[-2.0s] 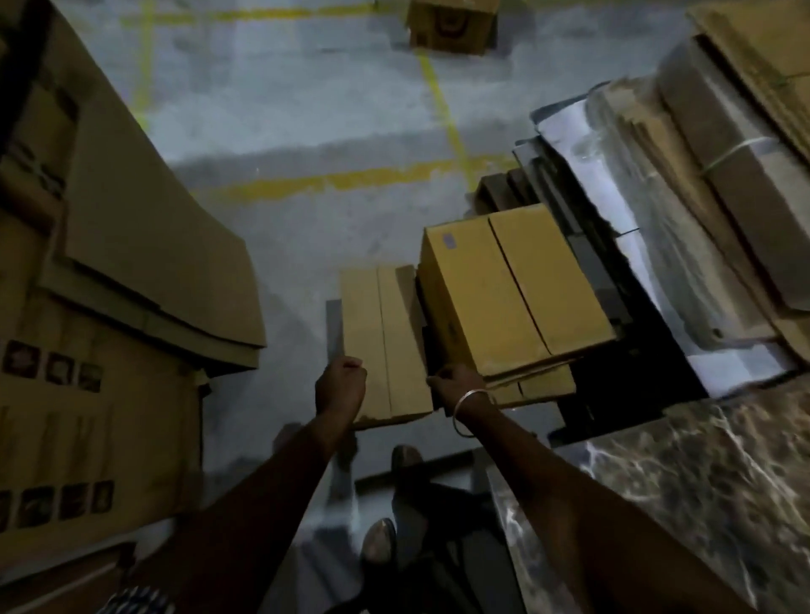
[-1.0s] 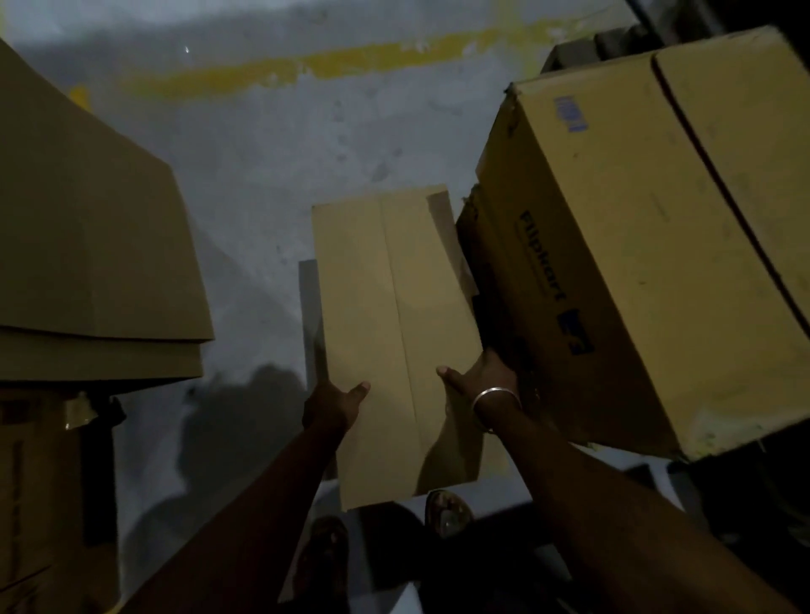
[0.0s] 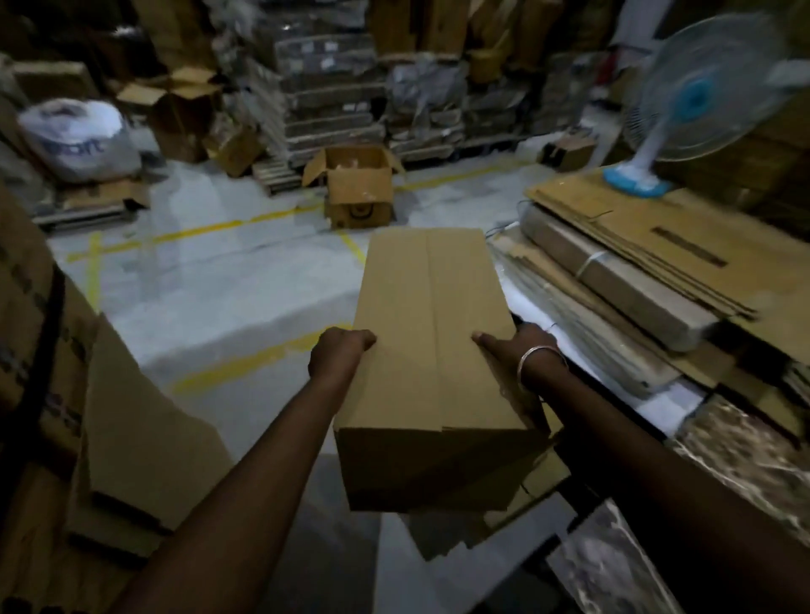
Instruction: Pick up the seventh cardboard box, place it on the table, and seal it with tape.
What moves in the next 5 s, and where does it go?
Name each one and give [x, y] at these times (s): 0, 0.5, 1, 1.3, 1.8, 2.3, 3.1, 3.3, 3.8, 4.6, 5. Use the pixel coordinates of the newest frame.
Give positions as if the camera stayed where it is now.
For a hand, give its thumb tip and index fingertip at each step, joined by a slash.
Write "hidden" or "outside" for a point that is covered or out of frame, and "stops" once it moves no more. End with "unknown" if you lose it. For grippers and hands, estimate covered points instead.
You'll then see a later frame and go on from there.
plain long cardboard box: [434, 361] [774, 456] outside outside outside outside stops
left hand: [377, 331]/[366, 348] [703, 390]/[668, 384] outside outside outside outside outside outside outside outside outside
right hand: [475, 331]/[508, 342] outside outside outside outside outside outside outside outside outside outside

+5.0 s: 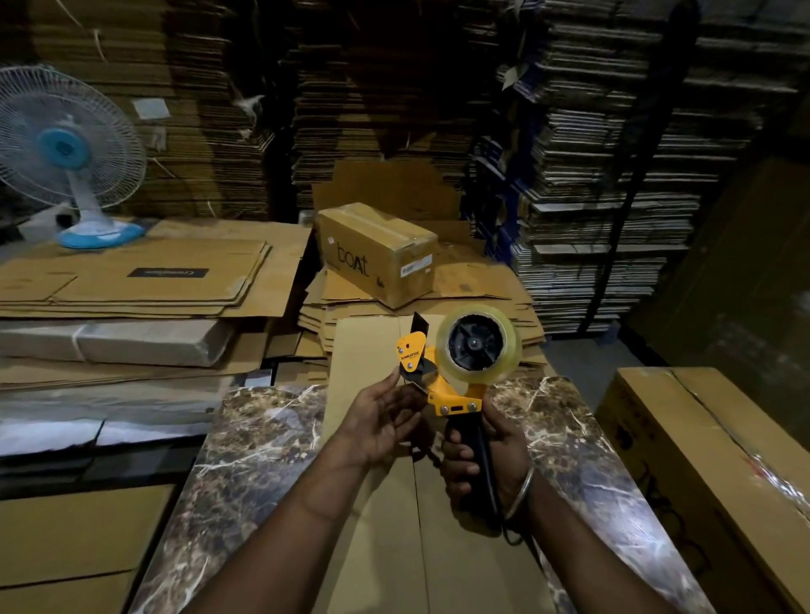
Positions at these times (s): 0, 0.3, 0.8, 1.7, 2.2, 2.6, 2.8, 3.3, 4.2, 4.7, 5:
plain long cardboard box: [416, 473] [416, 473] [416, 473] [416, 473] [416, 473] [416, 473] [416, 473] [416, 473] [416, 473] [413, 422] [417, 416]
yellow tape dispenser with tape roll: [461, 382] [462, 381] [455, 383] [433, 348] [417, 310] [410, 312] [408, 313] [403, 318] [407, 363] [410, 335] [421, 370]
left hand: [404, 368]/[421, 390] [399, 383]/[423, 394] [399, 385]/[408, 387] [392, 339]/[394, 344] [396, 297]/[396, 306] [394, 306]/[391, 316] [394, 305]/[392, 310] [385, 319]/[389, 323] [400, 350]/[413, 336] [394, 337]/[402, 318] [402, 336]/[410, 313]
right hand: [476, 399]/[452, 441] [478, 398]/[453, 440] [474, 400]/[448, 444] [438, 366]/[424, 407] [414, 329]/[408, 363] [409, 332]/[406, 365] [407, 334]/[405, 363] [406, 334]/[402, 364] [410, 382]/[411, 422] [412, 349]/[420, 392] [423, 390]/[434, 439]

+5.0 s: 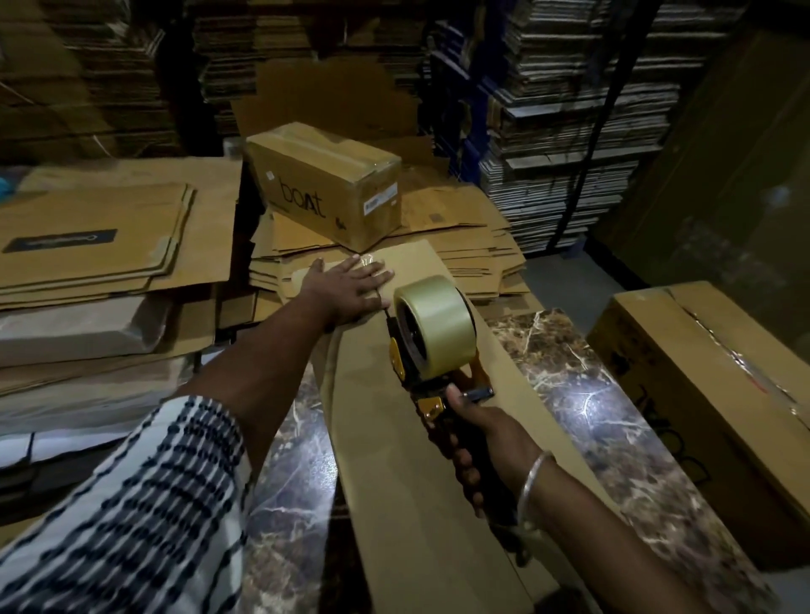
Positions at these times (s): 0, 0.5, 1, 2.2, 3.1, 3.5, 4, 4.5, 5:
plain long cardboard box: [428, 408] [427, 407] [416, 382] [421, 388] [403, 387] stops
yellow tape dispenser with tape roll: [438, 367] [439, 371] [424, 331] [459, 383] [459, 377] [460, 374] [462, 375] [462, 380] [495, 437]
left hand: [387, 299]/[391, 267] [397, 338]/[406, 313] [385, 311]/[392, 290] [424, 344]/[405, 297] [378, 251]/[357, 248] unknown
right hand: [439, 387]/[461, 443] [443, 395]/[462, 450] [426, 344]/[447, 398] [468, 403]/[485, 467] [466, 398]/[485, 459] [466, 397]/[486, 458] [469, 398]/[485, 461] [468, 399]/[487, 462] [507, 462]/[515, 529]

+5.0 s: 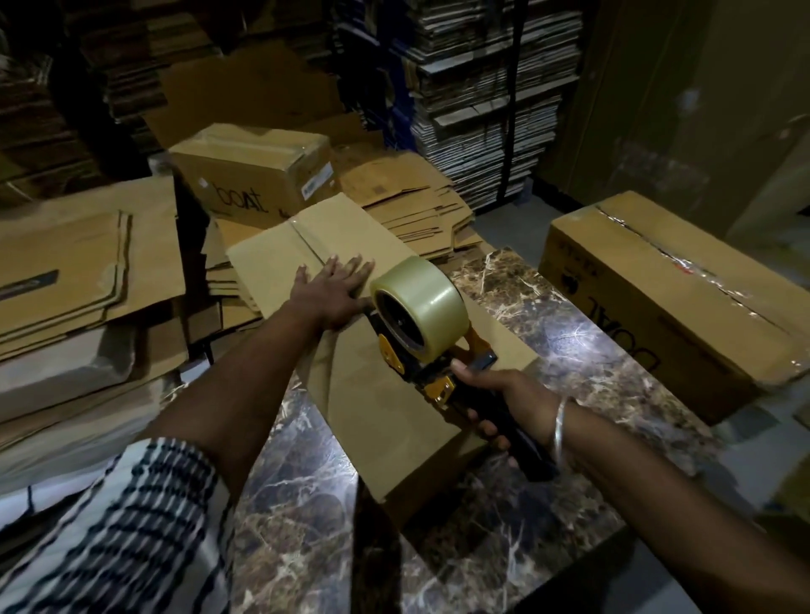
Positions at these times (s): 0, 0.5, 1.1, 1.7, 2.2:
plain long cardboard box: [373, 342] [373, 341] [352, 320] [355, 318] [340, 307]
yellow tape dispenser with tape roll: [433, 348] [437, 350] [415, 324] [471, 359] [451, 333]
left hand: [379, 300]/[371, 260] [387, 326]/[396, 294] [374, 306]/[375, 280] [413, 323]/[411, 289] [402, 317]/[400, 294]
right hand: [443, 363]/[467, 420] [456, 367]/[458, 416] [435, 337]/[430, 366] [498, 393]/[472, 415] [471, 356]/[469, 393]

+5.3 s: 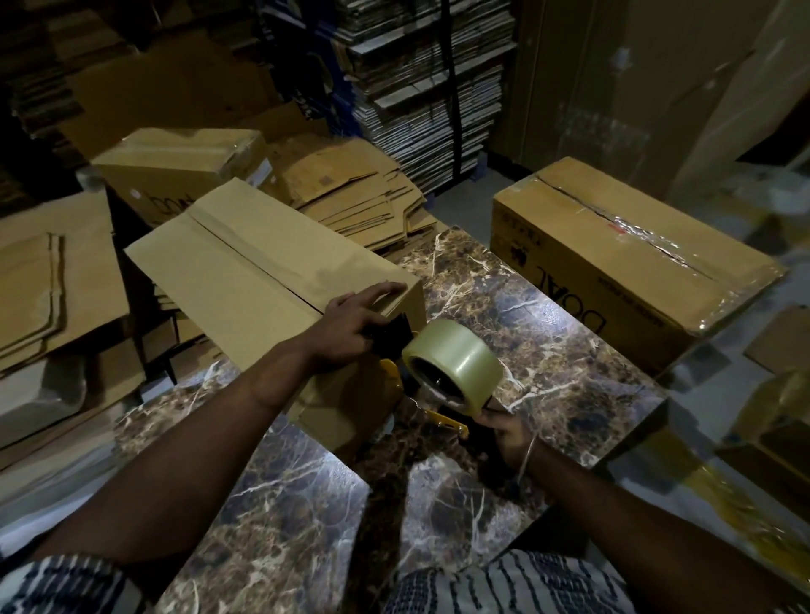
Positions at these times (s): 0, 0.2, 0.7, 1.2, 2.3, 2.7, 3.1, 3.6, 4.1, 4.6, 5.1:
plain long cardboard box: [289, 304] [289, 304] [289, 304] [301, 301] [311, 312] [317, 317] [315, 313] [348, 288] [390, 283] [380, 287] [372, 301]
yellow tape dispenser with tape roll: [449, 390] [479, 379] [498, 354] [505, 304] [340, 244] [323, 257] [316, 261] [310, 286] [301, 308] [292, 323] [253, 352]
left hand: [383, 341]/[405, 333] [391, 344]/[395, 347] [395, 343]/[406, 327] [384, 344]/[397, 268] [345, 427]/[343, 366] [362, 389]/[304, 397] [360, 366]/[290, 409] [338, 394]/[281, 408] [333, 412]/[282, 408] [325, 415]/[288, 409] [167, 375]/[221, 387]
right hand: [452, 415]/[452, 411] [491, 402]/[486, 423] [510, 381]/[497, 405] [510, 325]/[484, 346] [354, 250]/[365, 315] [342, 267]/[350, 329] [333, 273]/[351, 331] [325, 290]/[354, 345] [320, 310]/[346, 366] [316, 326]/[317, 372] [272, 358]/[306, 415]

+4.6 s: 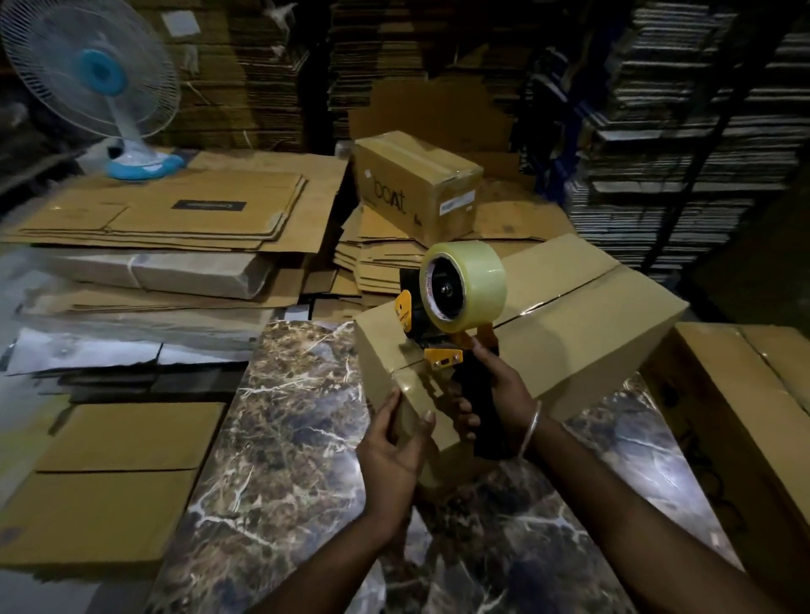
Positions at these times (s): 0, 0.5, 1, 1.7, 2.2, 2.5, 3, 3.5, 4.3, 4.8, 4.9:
plain long cardboard box: [521, 342] [505, 349] stops
yellow tape dispenser with tape roll: [453, 329] [418, 333] [416, 329] [399, 335] [392, 334] [385, 343] [379, 339] [387, 328] [423, 377] [428, 374] [429, 369]
left hand: [432, 414]/[401, 390] [346, 312]/[371, 343] [371, 326]/[394, 362] [371, 330]/[365, 331] [351, 297]/[352, 302] [350, 302]/[347, 312] [354, 305]/[348, 318] [360, 294]/[354, 311] [375, 293]/[376, 313] [378, 330]/[387, 301] [377, 333]/[387, 299]
right hand: [470, 342]/[448, 377] [429, 346]/[423, 404] [433, 342]/[416, 400] [418, 349]/[411, 403] [406, 345]/[404, 398] [398, 353]/[402, 408] [393, 350]/[398, 407] [399, 339]/[404, 394] [435, 397]/[453, 457] [437, 390]/[453, 447] [443, 385]/[454, 441]

